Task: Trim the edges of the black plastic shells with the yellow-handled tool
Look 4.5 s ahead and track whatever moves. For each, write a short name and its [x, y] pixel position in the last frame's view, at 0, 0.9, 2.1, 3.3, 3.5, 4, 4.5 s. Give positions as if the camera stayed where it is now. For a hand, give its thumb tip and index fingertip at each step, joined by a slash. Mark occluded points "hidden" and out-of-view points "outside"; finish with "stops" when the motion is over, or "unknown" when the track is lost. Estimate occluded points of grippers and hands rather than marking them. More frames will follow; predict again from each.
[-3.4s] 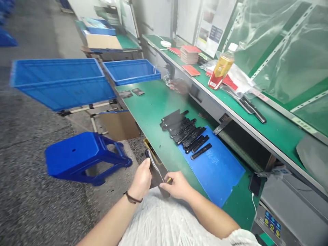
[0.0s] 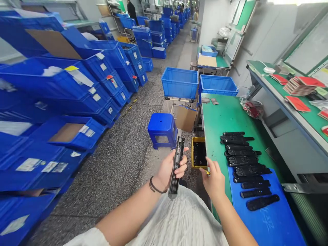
yellow-handled trimming tool: [208, 171] [218, 175] [249, 185] [231, 194] [231, 195] [233, 200] [206, 187]
black plastic shell: [176, 167] [182, 169] [202, 185] [201, 165] [196, 161] [188, 157] [194, 163]
left hand: [178, 149]/[188, 150] [190, 154]/[189, 158] [211, 168]/[211, 175] [206, 145]/[204, 155] [198, 141]/[199, 151] [185, 142]/[189, 148] [189, 146]/[192, 152]
right hand: [205, 171]/[204, 165] [216, 177]/[214, 170] [208, 185]/[216, 182] [187, 204]/[202, 198] [190, 194]/[201, 197] [211, 180]/[206, 170] [197, 184]/[199, 185]

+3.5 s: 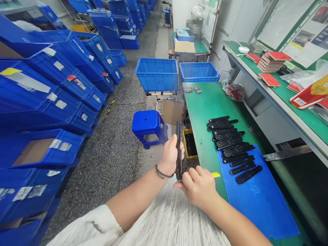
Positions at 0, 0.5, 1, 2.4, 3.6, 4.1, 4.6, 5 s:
yellow-handled trimming tool: [215, 175] [220, 178] [191, 173] [238, 180] [241, 165] [225, 174] [219, 179] [220, 181]
black plastic shell: [179, 152] [172, 149] [178, 154] [190, 175] [188, 182] [188, 171] [184, 161] [177, 153]
left hand: [178, 131]/[181, 141] [167, 135]/[171, 140] [172, 138]/[175, 143] [186, 161]/[185, 175] [192, 158]/[192, 173] [190, 144]/[190, 160] [184, 131]/[185, 148] [169, 132]/[176, 140]
right hand: [175, 184]/[188, 184] [199, 166]/[193, 158] [182, 173]/[185, 173] [190, 185]/[200, 179] [196, 168]/[208, 167] [186, 187]/[195, 179] [172, 207]/[191, 190] [178, 183]/[191, 187]

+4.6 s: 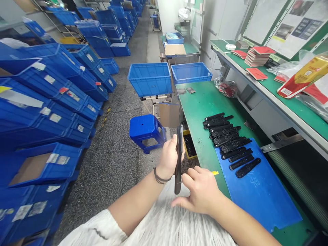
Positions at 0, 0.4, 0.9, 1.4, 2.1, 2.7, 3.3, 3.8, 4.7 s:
yellow-handled trimming tool: [215, 173] [217, 176] [207, 176] [197, 176] [212, 171] [225, 166] [226, 162] [207, 161] [240, 164]
black plastic shell: [179, 159] [173, 153] [168, 150] [176, 158] [173, 158] [173, 159] [176, 166] [168, 160] [193, 171]
left hand: [176, 131]/[179, 146] [164, 133]/[170, 140] [159, 137]/[164, 143] [179, 155]/[176, 150] [182, 157]/[179, 166] [184, 157]/[181, 166] [187, 150]/[181, 164] [184, 149]/[181, 161] [202, 160]/[191, 176]
right hand: [170, 205]/[189, 187] [176, 182]/[189, 184] [195, 167]/[191, 150] [187, 177]/[186, 172] [198, 165]/[196, 164] [184, 179]/[198, 178] [187, 173]/[201, 176] [199, 164]/[200, 160] [200, 176]/[211, 171]

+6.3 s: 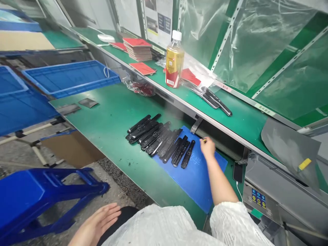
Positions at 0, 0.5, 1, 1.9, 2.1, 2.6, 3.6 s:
yellow-handled trimming tool: [204, 141] hidden hidden [200, 162] [160, 183] outside outside
black plastic shell: hidden hidden hidden [175, 153] [115, 217] outside outside
left hand: [112, 208]/[117, 204] [120, 211]/[121, 211] [127, 214]/[130, 212] [60, 244]/[67, 237] outside/[71, 224] outside unknown

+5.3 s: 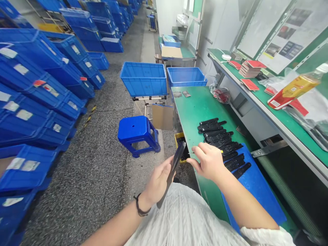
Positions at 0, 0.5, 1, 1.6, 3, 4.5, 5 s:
yellow-handled trimming tool: [220, 152] [223, 151] [216, 160] [210, 167] hidden [214, 172] [222, 173]
black plastic shell: [172, 174] [174, 174] [176, 174] [177, 171] [166, 157] [171, 170] [184, 172]
right hand: [192, 157]/[193, 156] [181, 165]/[196, 158] [176, 175]/[190, 168] [171, 189]/[185, 176] [183, 173]/[186, 168] [173, 200]/[188, 190] [184, 178]/[193, 178]

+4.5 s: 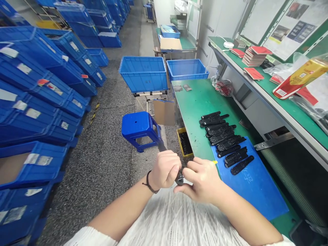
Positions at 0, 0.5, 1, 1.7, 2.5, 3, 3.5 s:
yellow-handled trimming tool: [214, 163] [222, 164] [223, 163] [225, 161] [218, 171] [210, 175] [210, 174]
black plastic shell: [171, 162] [184, 164] [177, 177] [179, 182] [180, 176] hidden hidden
left hand: [180, 167]/[178, 175] [183, 155]/[184, 169] [187, 157]/[185, 169] [185, 151]/[184, 167] [179, 144]/[182, 159] unknown
right hand: [173, 190]/[188, 180] [184, 169]/[193, 170] [191, 170]/[199, 161] [183, 176]/[195, 168] [179, 186]/[190, 180] [166, 208]/[184, 188] [172, 190]/[185, 189]

